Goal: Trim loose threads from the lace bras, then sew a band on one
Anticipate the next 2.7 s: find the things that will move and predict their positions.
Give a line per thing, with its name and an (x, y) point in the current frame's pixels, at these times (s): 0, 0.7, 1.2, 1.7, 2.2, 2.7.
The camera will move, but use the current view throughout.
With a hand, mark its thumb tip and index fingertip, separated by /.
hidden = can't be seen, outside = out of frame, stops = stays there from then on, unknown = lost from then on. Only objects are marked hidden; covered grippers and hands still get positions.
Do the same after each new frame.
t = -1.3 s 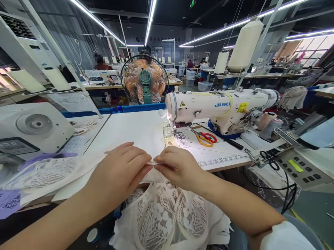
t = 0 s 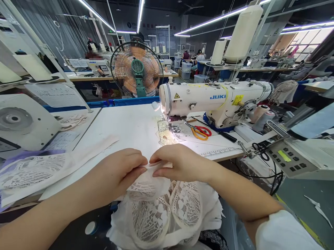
pale pink lace bra: (147, 184) (145, 185) (143, 192) (142, 197) (136, 187) (151, 188)
left hand: (145, 167)/(145, 174) (126, 166)/(130, 170) (121, 171)/(116, 160) (122, 170)/(121, 175) (122, 162)/(124, 148) (153, 171)/(151, 175)
right hand: (155, 174)/(151, 166) (162, 175)/(165, 174) (165, 174)/(171, 174) (166, 176)/(171, 176) (148, 183)/(151, 180) (157, 178)/(155, 171)

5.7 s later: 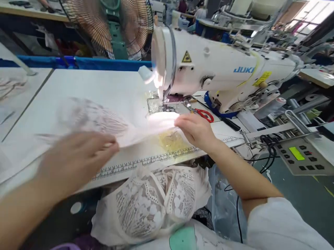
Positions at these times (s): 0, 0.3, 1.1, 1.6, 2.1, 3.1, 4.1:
pale pink lace bra: (112, 127) (119, 145) (117, 146) (121, 147) (117, 149) (118, 149) (111, 147)
right hand: (180, 127)/(172, 129) (179, 150)/(173, 147) (145, 170)/(139, 163) (145, 174)/(137, 167) (143, 176)/(134, 171) outside/(127, 229) (165, 162)/(159, 154)

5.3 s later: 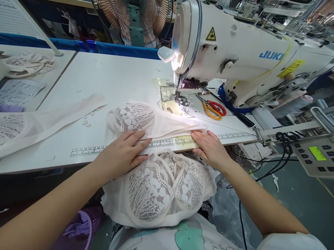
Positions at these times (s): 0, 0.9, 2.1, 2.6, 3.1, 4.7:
pale pink lace bra: (146, 122) (150, 120) (167, 115) (171, 115) (166, 116) (133, 130)
right hand: (193, 148)/(190, 135) (198, 142)/(191, 136) (199, 130)/(198, 131) (201, 130)/(199, 131) (204, 130)/(202, 131) (166, 137)/(166, 140)

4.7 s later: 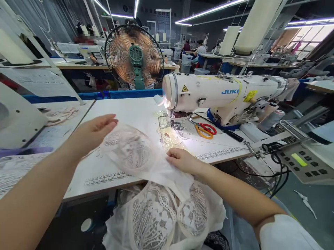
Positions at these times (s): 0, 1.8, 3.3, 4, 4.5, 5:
pale pink lace bra: (140, 156) hidden (162, 150) (138, 151) (134, 151) (127, 151)
small flat grey blade: hidden hidden hidden (220, 149) (189, 149) (151, 138)
right hand: (166, 159)/(166, 162) (205, 127)/(206, 125) (256, 162)/(259, 165) (221, 154)/(222, 155) (189, 152)/(194, 153) (148, 141)/(154, 143)

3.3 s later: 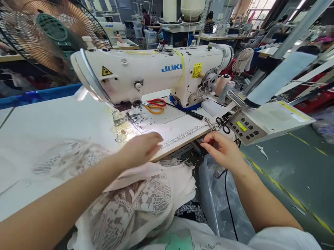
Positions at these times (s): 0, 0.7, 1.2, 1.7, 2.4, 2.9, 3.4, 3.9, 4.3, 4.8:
pale pink lace bra: (91, 163) (77, 167) (66, 171) (53, 174) (51, 182) (55, 185) (53, 185) (55, 183) (53, 183) (53, 179)
small flat grey blade: hidden (175, 137) (142, 147) (93, 147) (93, 152) (82, 154) (89, 155) (88, 154) (91, 154) (111, 137)
left hand: (160, 145)/(163, 143) (90, 165)/(93, 152) (87, 179)/(90, 163) (89, 177)/(88, 160) (72, 171)/(77, 168) (80, 173)/(85, 160) (78, 172)/(86, 159) (82, 172)/(87, 158) (80, 171)/(86, 158) (74, 173)/(85, 162)
right hand: (203, 144)/(206, 146) (176, 142)/(177, 143) (143, 149)/(147, 150) (89, 151)/(97, 151) (94, 156)/(97, 156) (85, 156)/(88, 156) (96, 157)/(97, 158) (93, 154)/(95, 155) (96, 155)/(99, 157) (112, 139)/(114, 142)

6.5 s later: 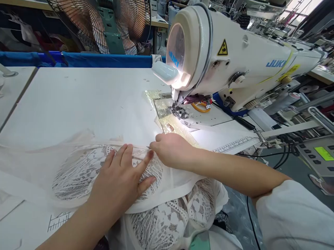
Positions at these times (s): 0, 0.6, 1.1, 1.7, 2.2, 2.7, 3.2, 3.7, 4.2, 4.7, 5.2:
pale pink lace bra: (107, 174) (108, 174) (108, 175) (108, 175) (113, 176) (111, 176) (112, 176) (112, 174) (115, 174) stops
small flat grey blade: (149, 147) (137, 144) (156, 145) (163, 149) (166, 150) (149, 149) (155, 149) (165, 152) (161, 152) (194, 155) (188, 148)
left hand: (149, 173)/(150, 152) (148, 173)/(148, 154) (148, 173)/(150, 153) (149, 172)/(149, 152) (160, 177)/(159, 157) (159, 178)/(157, 158) (160, 177)/(159, 158) (160, 177)/(158, 159) (161, 178)/(159, 158) (162, 177)/(160, 158) (177, 178)/(171, 158)
right hand: (159, 153)/(156, 153) (146, 151)/(143, 149) (165, 149)/(162, 151) (173, 152)/(171, 156) (171, 152)/(170, 154) (160, 154)/(158, 155) (164, 152)/(159, 152) (175, 154)/(171, 157) (171, 154)/(167, 156) (198, 155)/(199, 160) (194, 151)/(192, 154)

